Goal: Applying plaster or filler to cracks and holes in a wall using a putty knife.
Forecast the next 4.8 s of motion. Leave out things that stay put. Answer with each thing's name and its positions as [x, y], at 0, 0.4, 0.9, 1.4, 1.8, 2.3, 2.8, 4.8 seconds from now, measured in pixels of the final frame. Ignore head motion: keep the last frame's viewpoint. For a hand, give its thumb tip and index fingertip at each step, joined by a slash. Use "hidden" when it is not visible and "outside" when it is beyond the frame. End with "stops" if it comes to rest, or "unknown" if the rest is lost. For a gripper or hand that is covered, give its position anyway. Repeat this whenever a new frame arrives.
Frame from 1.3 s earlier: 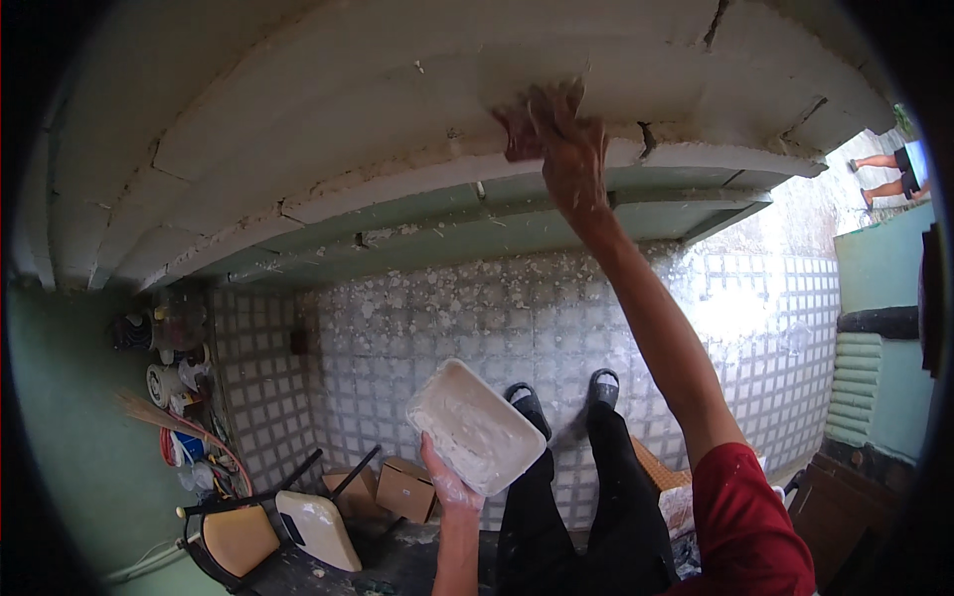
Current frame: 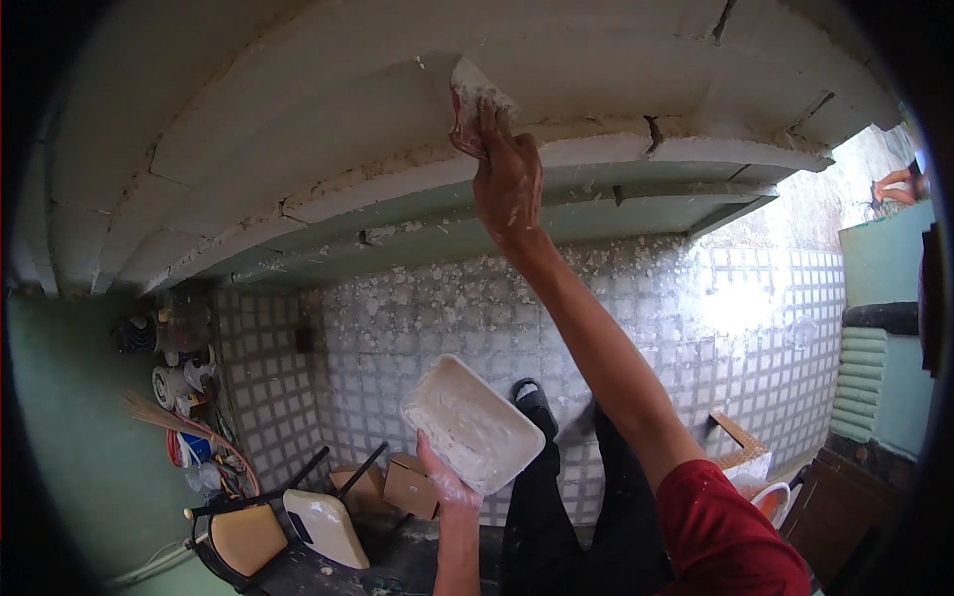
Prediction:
red plastic putty scraper: [479, 107] [481, 78] [495, 79] [659, 94] [481, 114] [533, 159] [508, 127] [575, 86]
white plastic tub of plaster: [474, 425] [471, 425] [457, 428] [459, 424] [455, 423] [462, 419] [460, 423] [451, 434]
left hand: [414, 431]/[435, 405] [412, 434]/[434, 407] [398, 436]/[422, 409] [402, 431]/[425, 405] [395, 429]/[419, 403] [401, 427]/[423, 403] [402, 433]/[423, 407] [391, 445]/[410, 418]
right hand: [496, 142]/[485, 105] [519, 98]/[492, 61] [531, 116]/[511, 73] [634, 124]/[647, 103] [511, 144]/[492, 103] [543, 161]/[529, 160] [493, 107]/[490, 105] [564, 121]/[570, 78]

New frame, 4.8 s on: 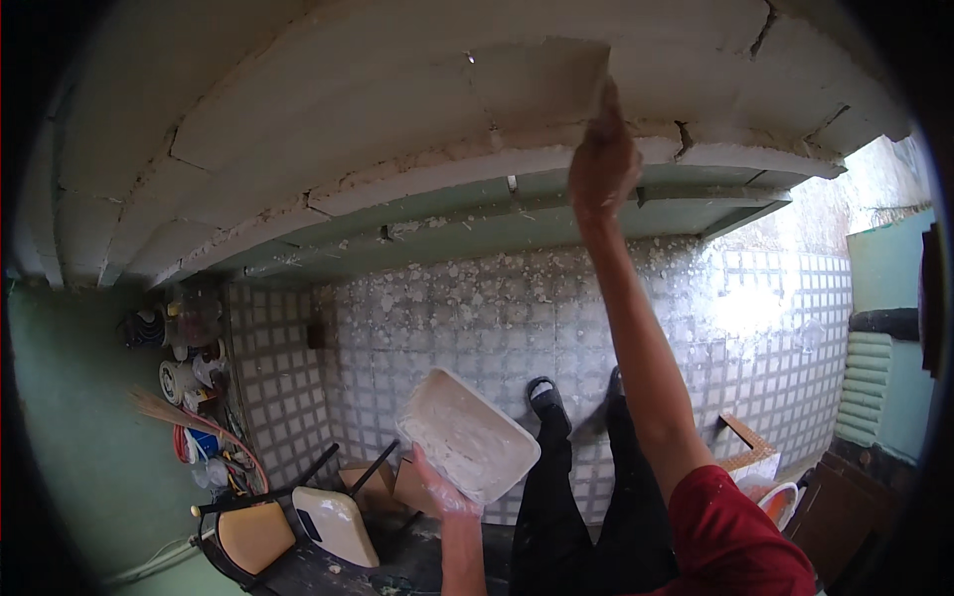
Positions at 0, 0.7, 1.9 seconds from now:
red plastic putty scraper: [604, 89] [589, 89] [634, 204]
white plastic tub of plaster: [470, 435] [481, 440] [492, 466]
left hand: [410, 445]/[429, 418] [424, 448]/[443, 419] [435, 482]/[452, 440]
right hand: [592, 125]/[599, 81] [586, 113]/[581, 71] [641, 212]/[637, 190]

